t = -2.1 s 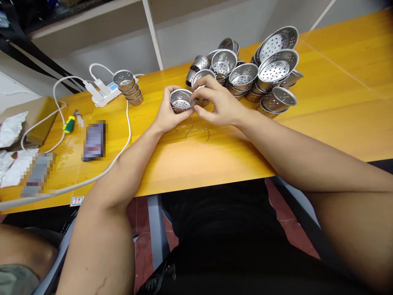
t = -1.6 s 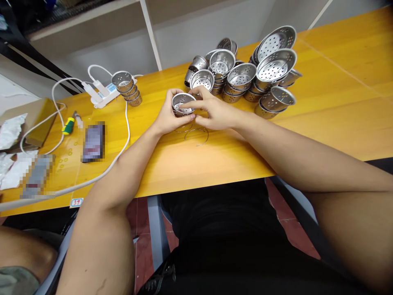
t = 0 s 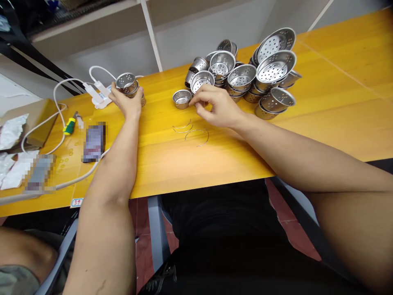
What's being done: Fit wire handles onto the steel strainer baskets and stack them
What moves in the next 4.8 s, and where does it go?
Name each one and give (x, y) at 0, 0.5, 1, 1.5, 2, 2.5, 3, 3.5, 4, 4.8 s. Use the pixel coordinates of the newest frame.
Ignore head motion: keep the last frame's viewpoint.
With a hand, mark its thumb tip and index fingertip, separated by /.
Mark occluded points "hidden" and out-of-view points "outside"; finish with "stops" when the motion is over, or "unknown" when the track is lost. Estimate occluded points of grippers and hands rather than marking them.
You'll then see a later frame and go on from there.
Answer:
perforated steel strainer basket: (126, 82) (125, 82) (148, 80) (158, 93) (155, 93) (162, 92) (164, 91) (165, 95) (176, 95) (179, 98)
perforated steel strainer basket: (130, 91) (129, 92) (151, 91) (156, 101) (155, 102) (161, 103) (162, 103) (160, 102) stops
curved wire handle: (198, 129) (198, 129) (198, 129) (198, 129) (198, 129) (189, 128) (189, 127) (187, 110) (197, 89) (196, 88)
left hand: (138, 83)/(139, 91) (138, 88)/(128, 86) (163, 90)/(149, 76) (166, 105)/(152, 88) (166, 101)/(150, 87) (175, 103)/(158, 85) (177, 103)/(160, 84) (182, 104)/(165, 85) (190, 104)/(174, 84) (193, 109)/(179, 86)
right hand: (192, 110)/(188, 109) (192, 111)/(187, 111) (192, 111)/(187, 111) (191, 115)/(186, 116) (209, 137)/(191, 125) (192, 131)/(185, 130) (197, 128)/(195, 130) (185, 113)/(186, 114) (189, 92)/(190, 91) (190, 91)/(189, 88)

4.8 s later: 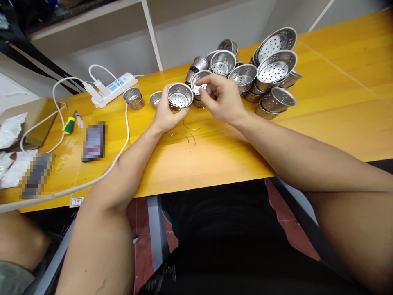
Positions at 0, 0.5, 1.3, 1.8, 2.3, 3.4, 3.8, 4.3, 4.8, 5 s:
perforated steel strainer basket: (180, 97) (182, 100) (185, 102) (187, 102) (186, 101) (182, 98) (185, 98) (186, 99) (198, 109) (209, 109)
curved wire handle: (198, 86) (195, 91) (190, 95) (190, 98) (189, 100) (190, 95) (190, 95) hidden hidden hidden
left hand: (194, 108)/(180, 85) (197, 113)/(182, 90) (194, 119)/(186, 91) (193, 118)/(187, 90) (195, 116)/(187, 89) (191, 113)/(180, 86) (193, 113)/(183, 85) (194, 114)/(186, 86) (198, 127)/(194, 99) (190, 109)/(180, 92)
right hand: (191, 90)/(190, 87) (187, 95)/(188, 92) (186, 98)/(188, 97) (190, 106)/(197, 98) (182, 110)/(195, 101) (190, 109)/(184, 100) (187, 109)/(187, 104) (190, 114)/(182, 103) (198, 120)/(199, 121) (211, 115)/(211, 117)

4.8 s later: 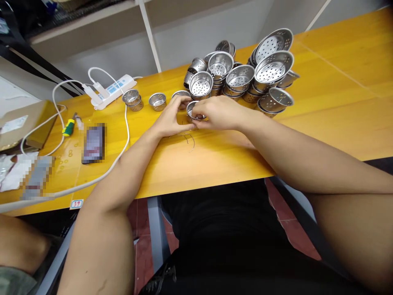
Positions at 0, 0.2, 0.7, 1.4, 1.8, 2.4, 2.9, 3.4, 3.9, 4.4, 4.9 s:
perforated steel strainer basket: (195, 111) (206, 111) (213, 106) (218, 101) stops
perforated steel strainer basket: (158, 102) (158, 102) (158, 102) (159, 95) (161, 96) (161, 96) (163, 96) (170, 96) (167, 96) (174, 101) (183, 103)
curved wire handle: (193, 143) (193, 143) (193, 143) (192, 144) (193, 138) (193, 128) (195, 131) (195, 131) (189, 121) (187, 94) (194, 93)
left hand: (196, 128)/(191, 101) (187, 111)/(177, 93) (169, 108)/(151, 91) (167, 105)/(154, 90) (171, 102)/(157, 90) (173, 103)/(157, 90) (176, 103)/(159, 90) (184, 106)/(167, 88) (183, 103)/(165, 87) (186, 112)/(173, 87) (194, 125)/(184, 90)
right hand: (196, 121)/(197, 123) (209, 117)/(209, 119) (204, 108)/(210, 108) (183, 136)/(181, 139) (189, 132)/(189, 137) (195, 128)/(192, 124) (211, 136)/(212, 135) (207, 136)/(208, 137) (194, 126)/(190, 122) (183, 101)/(189, 101) (185, 97)/(188, 96)

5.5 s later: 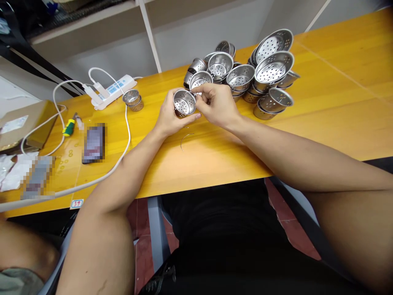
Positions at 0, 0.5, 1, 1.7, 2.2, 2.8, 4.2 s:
perforated steel strainer basket: (184, 103) (182, 104) (185, 104) (184, 105) (180, 101) (181, 100) (218, 98)
curved wire handle: (194, 95) (186, 100) (188, 102) (187, 103) (187, 94) hidden hidden
left hand: (196, 123)/(185, 92) (193, 118)/(187, 95) (196, 119)/(189, 96) (196, 117)/(189, 96) (189, 114)/(182, 91) (188, 115)/(181, 90) (181, 112)/(176, 100)
right hand: (186, 99)/(188, 96) (186, 106)/(185, 102) (182, 111)/(193, 104) (180, 113)/(190, 105) (184, 110)/(184, 100) (190, 116)/(182, 108) (218, 103)/(222, 105)

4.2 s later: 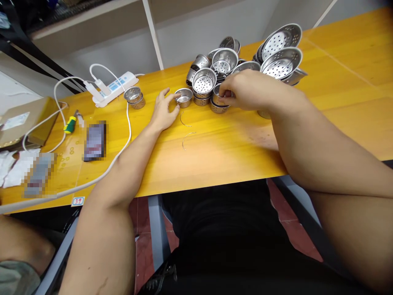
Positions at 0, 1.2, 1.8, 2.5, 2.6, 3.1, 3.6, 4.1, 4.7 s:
perforated steel strainer basket: (184, 98) (172, 98) (173, 98) (174, 97) (175, 97) (178, 96) (186, 99) (187, 99) (233, 35)
curved wire handle: (183, 143) (184, 138) (199, 146) (185, 131) (185, 129) (187, 129) (192, 130) stops
left hand: (183, 110)/(178, 97) (177, 106)/(167, 89) (178, 107)/(168, 90) (186, 108)/(168, 86) (186, 109)/(169, 85) (186, 111)/(175, 86) (193, 118)/(187, 89) (197, 116)/(189, 89) (190, 109)/(183, 85)
right hand: (222, 100)/(226, 102) (189, 136)/(187, 135) (210, 139)/(208, 141) (197, 130)/(192, 129) (194, 128)/(193, 128) (194, 125)/(194, 127) (192, 112)/(187, 107) (192, 115)/(193, 115) (225, 65)/(222, 64)

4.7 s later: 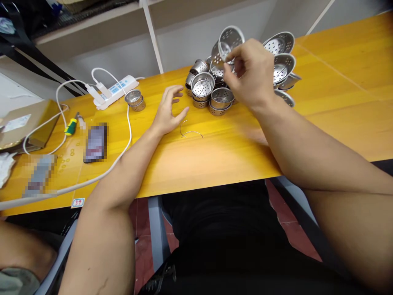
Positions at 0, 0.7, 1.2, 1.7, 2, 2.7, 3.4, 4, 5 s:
perforated steel strainer basket: (230, 43) (225, 59) stops
short stack of steel strainer baskets: (135, 100) (137, 98) (138, 97) (164, 100) (171, 103) (173, 105) (175, 103) (181, 98) (189, 102)
curved wire handle: (193, 132) (193, 132) (193, 132) (188, 132) (199, 135) (204, 131) stops
curved wire handle: (181, 128) (181, 128) (181, 128) (191, 133) (197, 136) (187, 116) (192, 97) (200, 85) (198, 93)
left hand: (190, 112)/(183, 89) (157, 92)/(141, 80) (147, 105)/(129, 88) (169, 114)/(160, 94) (174, 117)/(167, 95) (182, 118)/(175, 100) (188, 117)/(175, 98) (193, 111)/(178, 87) (204, 119)/(190, 90)
right hand: (223, 70)/(220, 70) (221, 72)/(220, 66) (193, 133)/(179, 123) (197, 128)/(197, 132) (207, 133)/(208, 134) (193, 121)/(195, 117) (187, 102)/(189, 102) (190, 93)/(193, 89) (185, 101)/(188, 91)

